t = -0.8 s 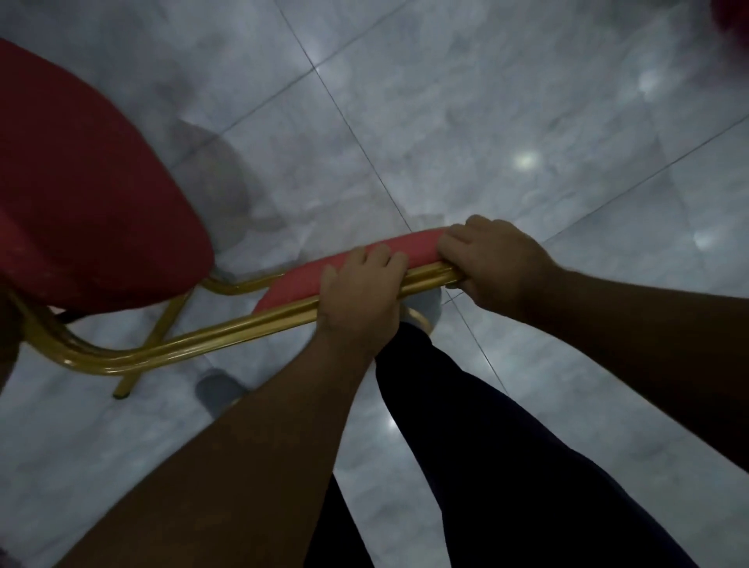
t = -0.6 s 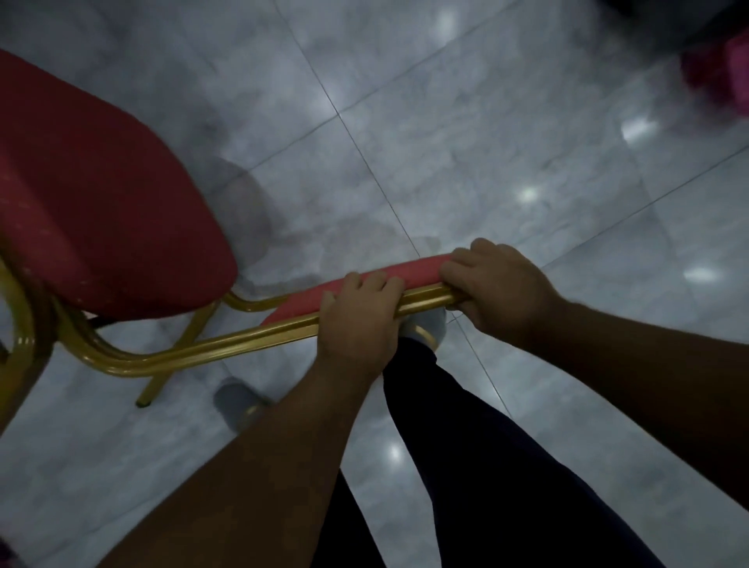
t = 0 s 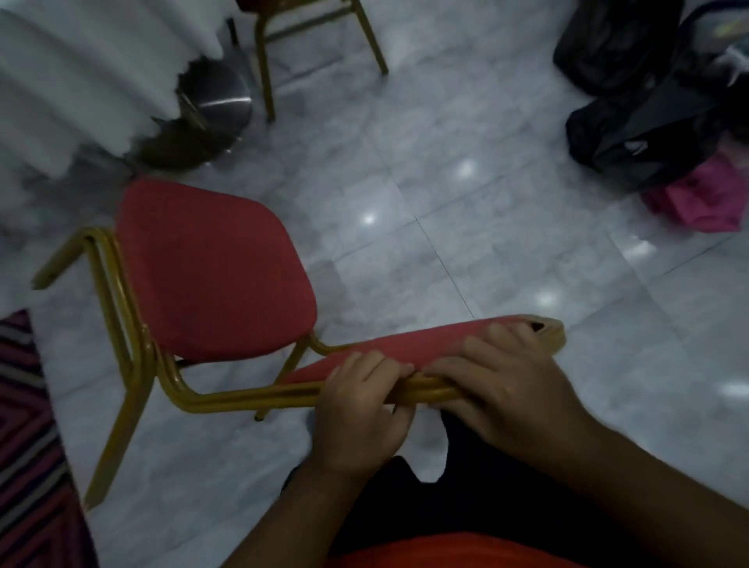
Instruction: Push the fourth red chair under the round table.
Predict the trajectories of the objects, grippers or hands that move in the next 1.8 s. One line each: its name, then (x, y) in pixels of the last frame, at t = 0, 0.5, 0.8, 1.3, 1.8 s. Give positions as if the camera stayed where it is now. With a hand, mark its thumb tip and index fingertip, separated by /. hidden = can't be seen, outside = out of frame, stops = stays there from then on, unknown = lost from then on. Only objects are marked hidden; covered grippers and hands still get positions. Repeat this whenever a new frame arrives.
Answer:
red padded chair with gold frame: (246, 322) outside outside outside outside
left hand: (405, 387)/(407, 379) outside outside outside outside
right hand: (437, 397)/(429, 366) outside/(254, 556) outside outside outside

